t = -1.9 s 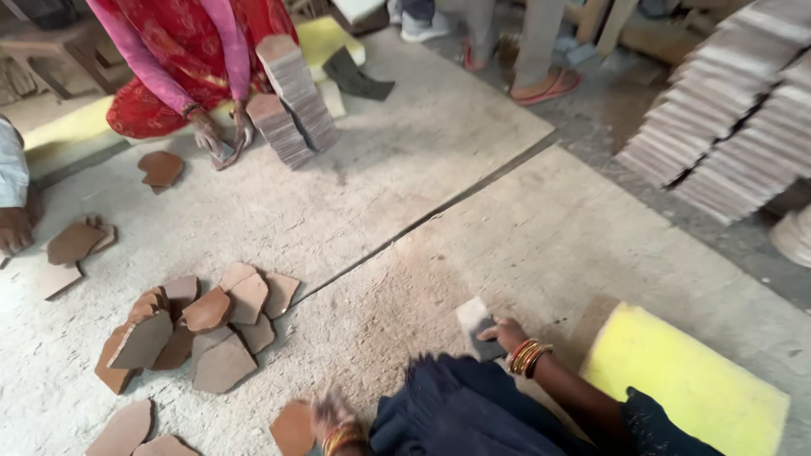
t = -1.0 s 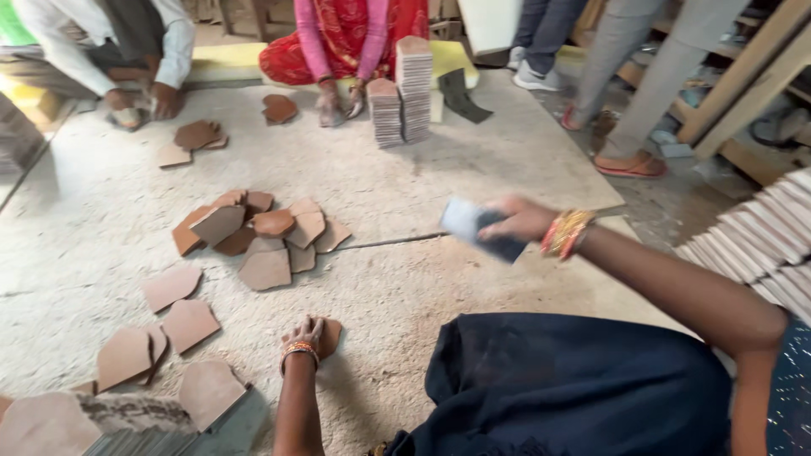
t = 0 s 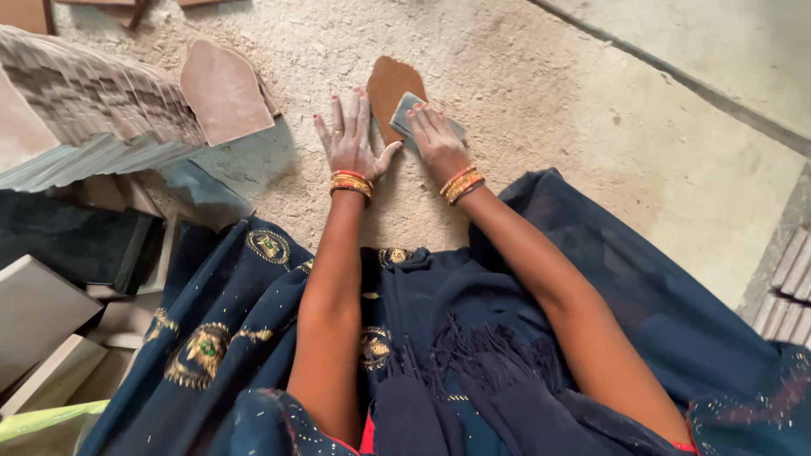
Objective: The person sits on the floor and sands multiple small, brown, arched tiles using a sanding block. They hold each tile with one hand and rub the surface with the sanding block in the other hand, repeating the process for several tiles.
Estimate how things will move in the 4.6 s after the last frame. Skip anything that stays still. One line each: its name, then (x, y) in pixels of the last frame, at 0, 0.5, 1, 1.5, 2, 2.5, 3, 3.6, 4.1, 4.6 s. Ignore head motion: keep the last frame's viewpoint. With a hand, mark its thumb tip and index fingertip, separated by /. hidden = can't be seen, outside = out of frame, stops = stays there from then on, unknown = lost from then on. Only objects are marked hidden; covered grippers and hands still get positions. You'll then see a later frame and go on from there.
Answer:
brown arched tile: (395, 96) (396, 95) (400, 91) (407, 89) (409, 77) (403, 40) (399, 89) stops
gray sanding block: (426, 122) (420, 72) (430, 71) (443, 90) (416, 115) (421, 11) (422, 77) (399, 75) (418, 61) (412, 55)
left hand: (403, 142)/(361, 91) (406, 138)/(368, 88) (404, 135)/(367, 84) (408, 134)/(376, 84) (387, 135)/(350, 99) (391, 125)/(352, 93) (391, 128)/(354, 97) (390, 128)/(354, 92) (387, 124)/(359, 98) (383, 122)/(371, 103)
right hand: (416, 122)/(403, 92) (415, 95)/(404, 62) (432, 96)/(413, 66) (451, 103)/(429, 72) (402, 120)/(399, 88) (431, 32)/outside (414, 88)/(401, 51) (390, 85)/(376, 45) (416, 76)/(397, 33) (410, 89)/(399, 43)

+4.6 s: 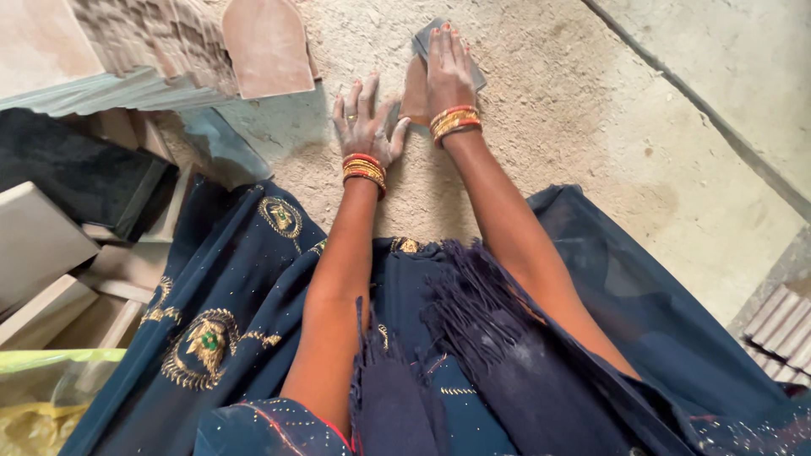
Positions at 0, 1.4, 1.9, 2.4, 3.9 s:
gray sanding block: (449, 57) (438, 71) (450, 57) (458, 54) (433, 149)
left hand: (405, 120)/(397, 98) (409, 123)/(405, 110) (414, 122)/(409, 110) (412, 119)/(408, 107) (398, 110)/(397, 98)
right hand: (439, 91)/(438, 42) (419, 74)/(421, 25) (412, 105)/(436, 36) (426, 86)/(446, 30) (431, 137)/(435, 103)

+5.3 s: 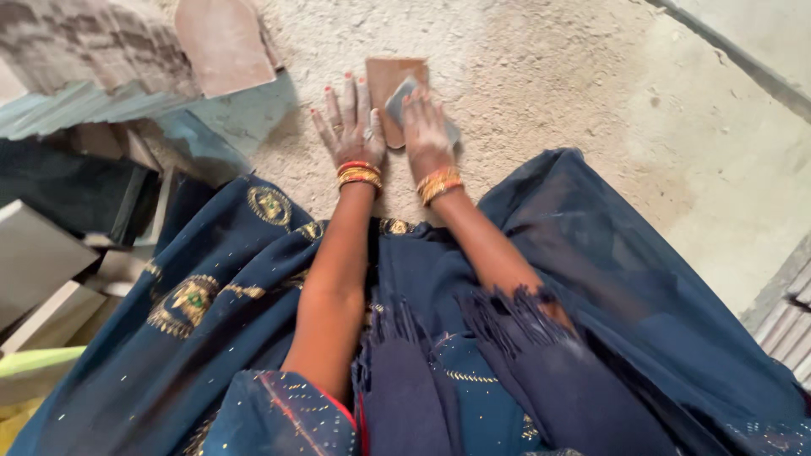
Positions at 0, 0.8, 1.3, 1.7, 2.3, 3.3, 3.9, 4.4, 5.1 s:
brown arched tile: (398, 100) (402, 91) (403, 90) (407, 91) (403, 87) (392, 48) (391, 119) stops
gray sanding block: (422, 114) (438, 72) (443, 79) (435, 121) (419, 112) (422, 21) (400, 104) (402, 118) (401, 99)
left hand: (376, 107)/(360, 73) (384, 98)/(369, 66) (382, 99)/(369, 66) (384, 100)/(371, 67) (405, 142)/(364, 99) (402, 137)/(349, 99) (402, 144)/(350, 104) (395, 147)/(344, 112) (402, 149)/(347, 104)
right hand: (412, 122)/(405, 82) (433, 90)/(419, 46) (453, 101)/(426, 54) (432, 112)/(417, 71) (408, 107)/(398, 64) (416, 48)/outside (388, 121)/(372, 88) (378, 122)/(362, 87) (388, 114)/(373, 79)

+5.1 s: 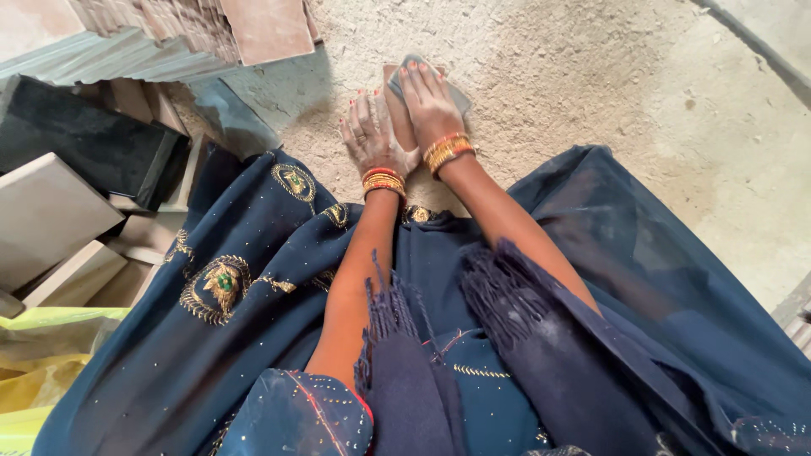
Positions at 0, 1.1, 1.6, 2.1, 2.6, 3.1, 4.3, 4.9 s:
brown arched tile: (414, 109) (413, 107) (414, 105) (414, 104) (414, 102) (409, 99) (420, 103) (426, 97)
gray sanding block: (430, 89) (451, 122) (453, 137) (455, 140) (457, 140) (506, 80) (462, 104) (446, 150)
left hand: (425, 141)/(374, 91) (396, 123)/(381, 101) (399, 123)/(381, 100) (401, 123)/(379, 99) (401, 121)/(380, 99) (400, 162)/(407, 84) (401, 128)/(385, 91) (396, 117)/(389, 88)
right hand: (415, 103)/(404, 66) (438, 126)/(425, 102) (443, 133)/(428, 107) (440, 133)/(434, 108) (442, 135)/(434, 108) (510, 99)/(515, 42) (451, 119)/(444, 88) (456, 155)/(439, 119)

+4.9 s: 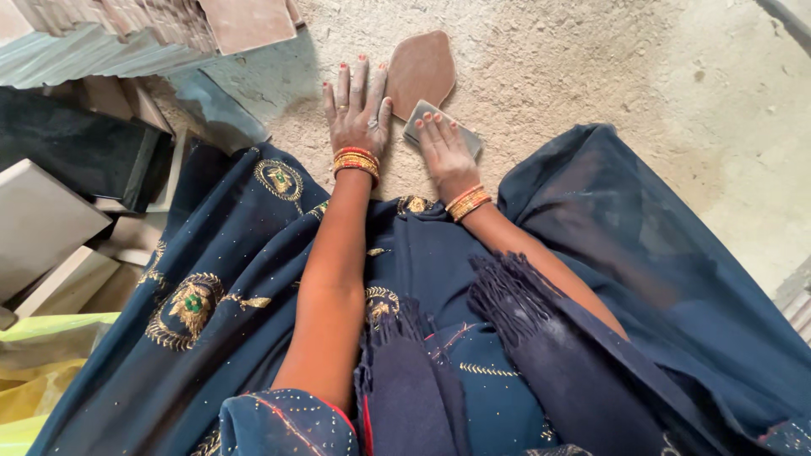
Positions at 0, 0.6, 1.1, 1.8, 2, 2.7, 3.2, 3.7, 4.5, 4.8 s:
brown arched tile: (419, 76) (420, 73) (413, 76) (415, 75) (417, 72) (423, 44) (388, 67) (396, 75) (391, 67) (395, 76)
gray sanding block: (442, 132) (420, 99) (430, 62) (460, 83) (450, 120) (481, 13) (425, 58) (439, 64) (462, 66) (443, 76)
left hand: (388, 99)/(380, 68) (366, 95)/(343, 63) (408, 111)/(353, 68) (410, 112)/(365, 71) (409, 112)/(371, 73) (406, 68)/(397, 37) (382, 87)/(374, 70) (381, 96)/(375, 82) (372, 86)/(376, 76) (388, 87)/(379, 84)
right hand: (453, 136)/(434, 99) (411, 95)/(394, 60) (416, 68)/(401, 27) (451, 93)/(440, 57) (442, 110)/(431, 77) (471, 53)/outside (441, 88)/(427, 28) (437, 98)/(433, 44) (450, 77)/(454, 40) (441, 77)/(466, 50)

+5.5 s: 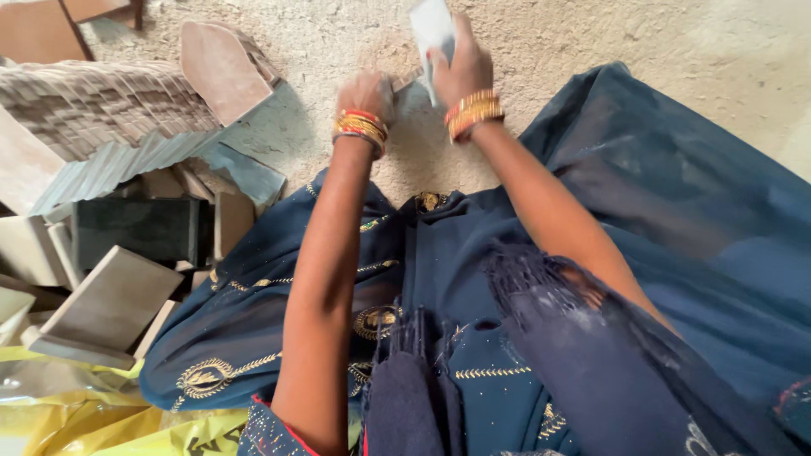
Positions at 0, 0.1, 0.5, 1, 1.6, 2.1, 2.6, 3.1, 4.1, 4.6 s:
brown arched tile: (398, 85) (396, 86) (398, 89) (403, 87) (410, 77) (407, 83) (400, 90) (394, 91) (406, 79) (420, 61)
gray sanding block: (435, 46) (427, 36) (427, 48) (423, 47) (426, 54) (451, 55) (447, 59) (429, 59) (430, 60) (435, 50)
left hand: (390, 89)/(389, 94) (387, 90)/(392, 95) (389, 97)/(382, 100) (396, 105)/(396, 95) (399, 84)/(398, 85) (396, 92)/(396, 95) (393, 106)/(385, 106) (385, 108)/(387, 102) (397, 95)/(397, 91) (413, 57)/(411, 65)
right hand: (436, 45)/(453, 18) (429, 40)/(448, 12) (424, 50)/(446, 28) (428, 54)/(446, 21) (436, 50)/(454, 17) (450, 54)/(471, 26) (441, 54)/(459, 24) (429, 61)/(444, 31) (422, 52)/(442, 17) (427, 41)/(447, 5)

